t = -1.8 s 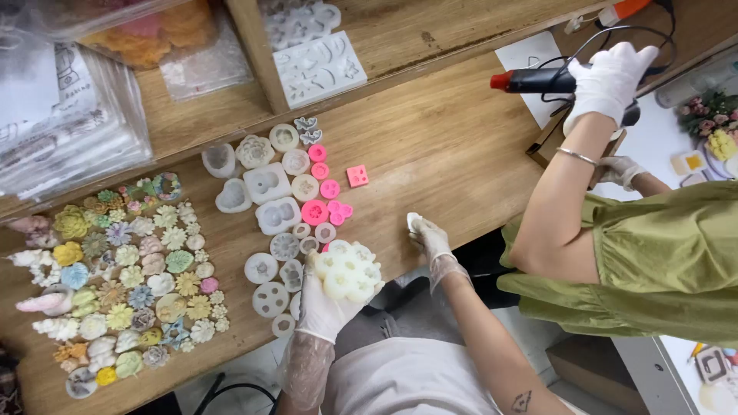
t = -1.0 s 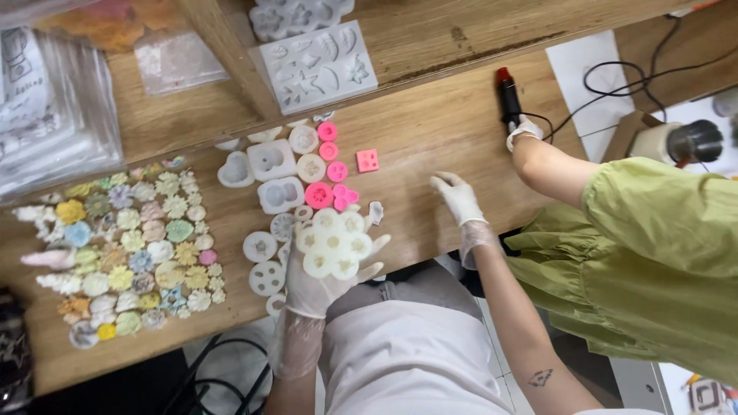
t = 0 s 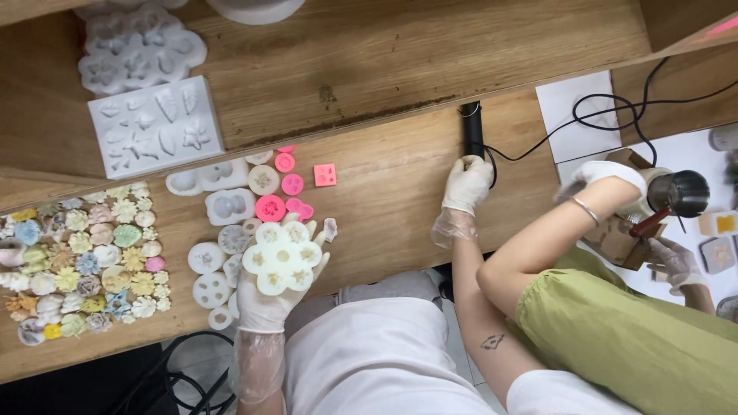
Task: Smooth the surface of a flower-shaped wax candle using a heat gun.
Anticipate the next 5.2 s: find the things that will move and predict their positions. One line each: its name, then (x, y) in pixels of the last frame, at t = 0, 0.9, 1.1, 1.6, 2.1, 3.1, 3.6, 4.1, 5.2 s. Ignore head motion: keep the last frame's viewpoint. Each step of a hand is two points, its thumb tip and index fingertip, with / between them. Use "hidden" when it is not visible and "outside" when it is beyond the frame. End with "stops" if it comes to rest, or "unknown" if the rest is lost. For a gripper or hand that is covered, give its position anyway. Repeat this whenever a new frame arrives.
white flower-shaped silicone mold: (283, 257) (272, 257) (274, 255) (279, 256) (279, 244) (307, 220) (303, 221) (303, 219) (306, 214)
black heat gun with red nozzle: (473, 136) (464, 142) (463, 140) (449, 142) (429, 173) (338, 258) (334, 270) (324, 271) (341, 255)
left hand: (252, 241)/(289, 218) (243, 234)/(278, 215) (246, 232)/(280, 212) (250, 232)/(286, 215) (251, 226)/(286, 207) (285, 194)/(309, 190) (281, 195)/(306, 191) (281, 193)/(305, 191) (287, 188)/(312, 188)
right hand: (450, 166)/(465, 159) (463, 149)/(478, 147) (446, 156)/(467, 149) (438, 166)/(456, 153) (444, 181)/(433, 165) (378, 277)/(369, 233) (371, 290)/(360, 248) (364, 283)/(353, 242) (373, 277)/(368, 239)

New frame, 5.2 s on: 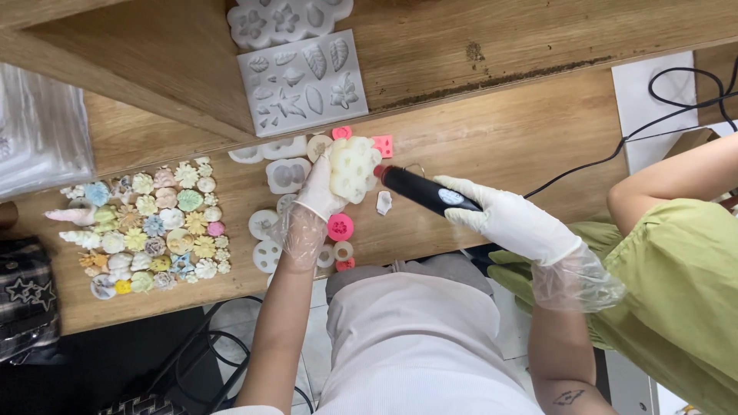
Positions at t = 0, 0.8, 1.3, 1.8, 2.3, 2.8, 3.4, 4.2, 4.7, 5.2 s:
white flower-shaped silicone mold: (354, 168) (347, 173) (342, 175) (342, 174) (343, 172) (347, 173) (350, 171) (348, 173) (358, 175) (347, 184)
black heat gun with red nozzle: (428, 193) (427, 180) (406, 188) (401, 191) (394, 197) (401, 199) (419, 209) (422, 191) (426, 171) (452, 153)
left hand: (337, 140)/(363, 142) (332, 147)/(357, 146) (327, 147)/(347, 149) (331, 145)/(349, 147) (328, 144)/(349, 143) (339, 146)/(354, 153) (336, 143)/(360, 145) (331, 146)/(355, 146) (342, 148)/(366, 149) (330, 158)/(355, 156)
right hand: (447, 220)/(437, 186) (446, 210)/(436, 173) (432, 217)/(418, 177) (426, 220)/(415, 176) (423, 222)/(409, 176) (427, 223)/(416, 175) (432, 239)/(423, 197) (435, 232)/(428, 187) (446, 200)/(442, 163) (474, 179)/(465, 158)

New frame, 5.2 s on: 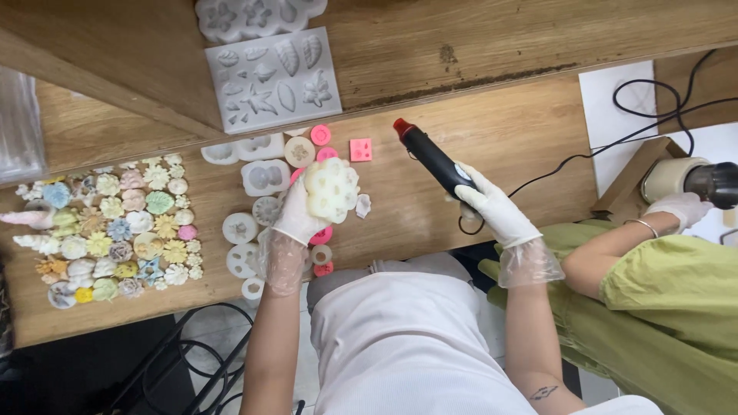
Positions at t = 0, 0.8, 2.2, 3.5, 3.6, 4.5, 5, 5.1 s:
white flower-shaped silicone mold: (331, 190) (320, 224) (352, 194) (388, 187) (386, 193) (391, 184) (392, 183) (397, 179)
black heat gun with red nozzle: (436, 161) (453, 140) (462, 144) stops
small crumpled white tissue: (363, 205) (363, 205) (370, 183) (395, 190) (397, 198) (396, 182) hidden hidden
left hand: (314, 163)/(340, 162) (305, 198)/(326, 197) (321, 155)/(373, 167) (371, 155)/(412, 162) (370, 159)/(410, 167) (371, 144)/(418, 151) (385, 140)/(431, 155) (386, 139)/(431, 155)
right hand: (457, 188)/(449, 167) (457, 166)/(468, 167) (366, 206)/(358, 190) (386, 203)/(382, 187) (391, 215)/(385, 195) (384, 199)/(382, 181) (390, 177)/(389, 166) (381, 198)/(374, 185)

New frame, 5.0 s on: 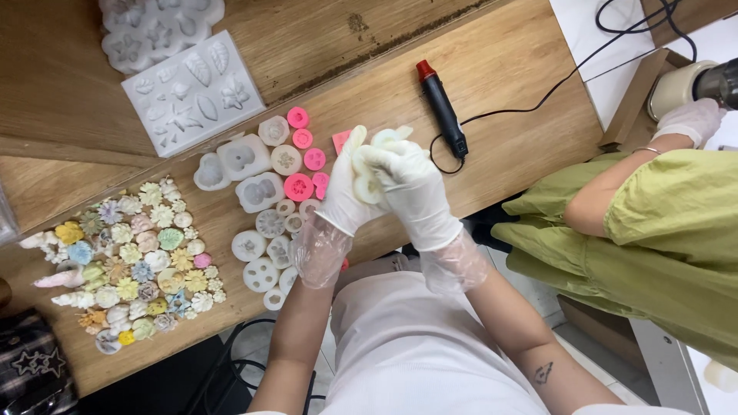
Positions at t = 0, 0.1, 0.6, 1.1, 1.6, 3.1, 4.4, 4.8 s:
white flower-shaped silicone mold: (378, 168) (382, 163) (385, 168) (384, 167) (381, 170) (366, 174) (398, 185) (351, 224)
left hand: (359, 127)/(409, 129) (359, 125)/(410, 129) (364, 127)/(412, 128) (354, 126)/(410, 124) (358, 127)/(411, 128) (333, 143)/(380, 134) (371, 145)/(414, 127) (322, 181)/(360, 186)
right hand: (367, 164)/(362, 154) (364, 188)/(351, 177) (426, 201)/(405, 195) (413, 227)/(387, 207) (421, 182)/(408, 165) (401, 194)/(419, 162) (422, 174)/(432, 169) (471, 144)/(485, 133)

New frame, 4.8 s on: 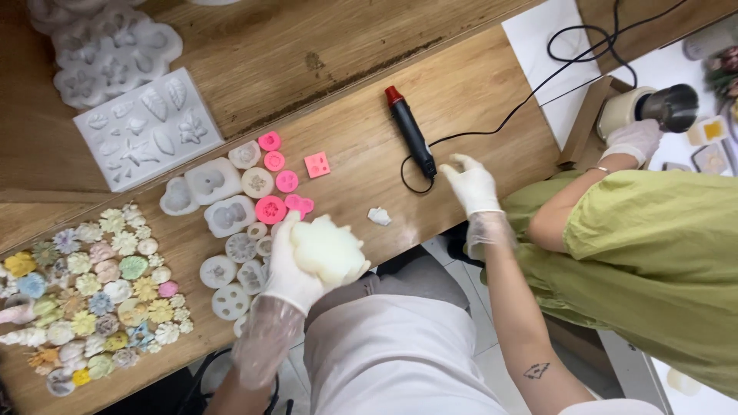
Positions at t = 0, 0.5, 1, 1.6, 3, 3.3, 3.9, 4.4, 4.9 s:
white flower-shaped silicone mold: (327, 251) (433, 264) (431, 263) (324, 218) (336, 182) (333, 182) (330, 185) (332, 190) (326, 193)
black heat gun with red nozzle: (411, 131) (389, 112) (383, 106) (407, 147) (406, 258) (406, 260) (400, 248) stops
left hand: (296, 210)/(335, 213) (270, 233)/(350, 231) (271, 183)/(426, 182) (272, 195)/(316, 173) (315, 145)/(342, 136) (315, 145)/(341, 137) (311, 147)/(337, 140) (311, 154)/(338, 145) (302, 159)/(332, 149)
right hand: (441, 167)/(454, 156) (393, 150)/(409, 134) (396, 142)/(407, 141) (432, 151)/(420, 146) (429, 256)/(425, 216) (430, 255)/(426, 218) (423, 250)/(419, 205) (417, 259)/(412, 215) (416, 266)/(409, 221)

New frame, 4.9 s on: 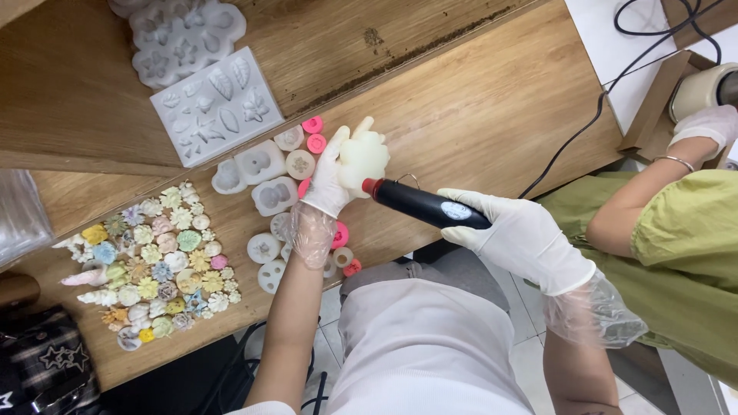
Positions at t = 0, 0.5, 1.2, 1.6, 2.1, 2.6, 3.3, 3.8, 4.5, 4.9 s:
black heat gun with red nozzle: (426, 205) (420, 202) (427, 206) (431, 196) (432, 204) (425, 200) (430, 210) (422, 204) (432, 206) (435, 188)
right hand: (446, 238)/(443, 193) (443, 229)/(442, 180) (446, 238)/(439, 186) (450, 230)/(449, 181) (444, 236)/(442, 185) (446, 222)/(446, 176) (445, 242)/(438, 191) (442, 229)/(443, 180) (446, 236)/(444, 186) (447, 223)/(448, 175)

